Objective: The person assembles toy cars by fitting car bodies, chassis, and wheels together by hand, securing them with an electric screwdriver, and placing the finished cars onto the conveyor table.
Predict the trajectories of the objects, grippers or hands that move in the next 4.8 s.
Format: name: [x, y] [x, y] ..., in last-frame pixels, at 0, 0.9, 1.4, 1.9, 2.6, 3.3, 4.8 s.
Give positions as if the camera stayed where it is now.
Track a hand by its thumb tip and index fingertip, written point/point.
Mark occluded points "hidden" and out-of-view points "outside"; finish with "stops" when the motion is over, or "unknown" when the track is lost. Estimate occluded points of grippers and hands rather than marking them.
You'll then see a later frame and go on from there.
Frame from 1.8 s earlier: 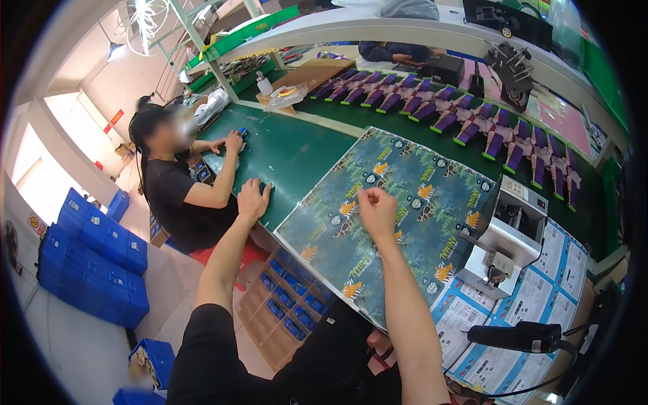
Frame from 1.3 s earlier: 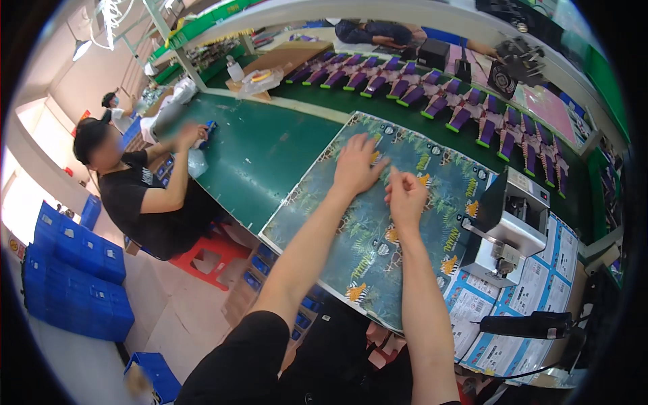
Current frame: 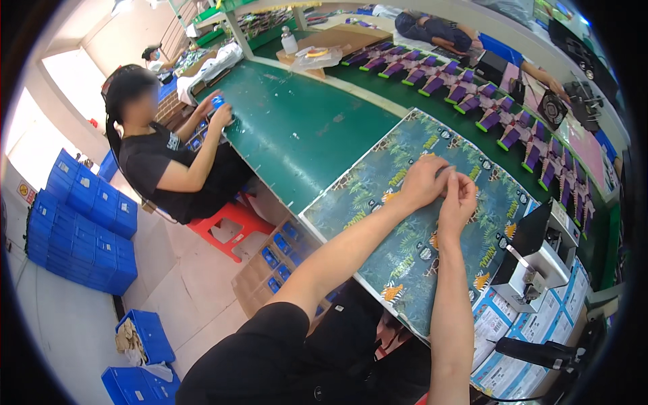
left hand: [450, 172]/[445, 167] [447, 165]/[442, 182] [451, 171]/[441, 185] [453, 171]/[445, 185] [454, 182]/[442, 193] stops
right hand: [453, 174]/[451, 177] [436, 178]/[459, 166] [439, 179]/[460, 166] [454, 178]/[467, 169] [462, 177]/[452, 178] [461, 177]/[453, 178] [464, 178]/[457, 176]

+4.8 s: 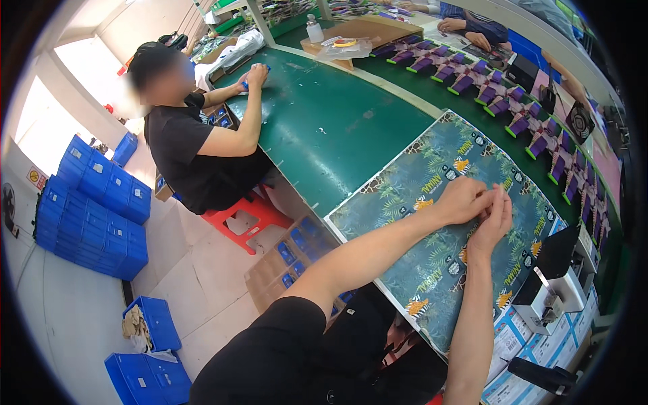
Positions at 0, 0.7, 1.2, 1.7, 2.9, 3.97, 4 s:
left hand: [495, 197]/[480, 205] [487, 175]/[478, 199] [481, 175]/[471, 193] [490, 179]/[476, 198] [491, 181]/[479, 189] [485, 171]/[477, 184] [487, 170]/[478, 184]
right hand: [502, 191]/[494, 188] [473, 193]/[503, 177] [466, 195]/[500, 175] [471, 192]/[494, 175] [475, 191]/[497, 175] [480, 190]/[500, 175] [482, 191]/[502, 175]

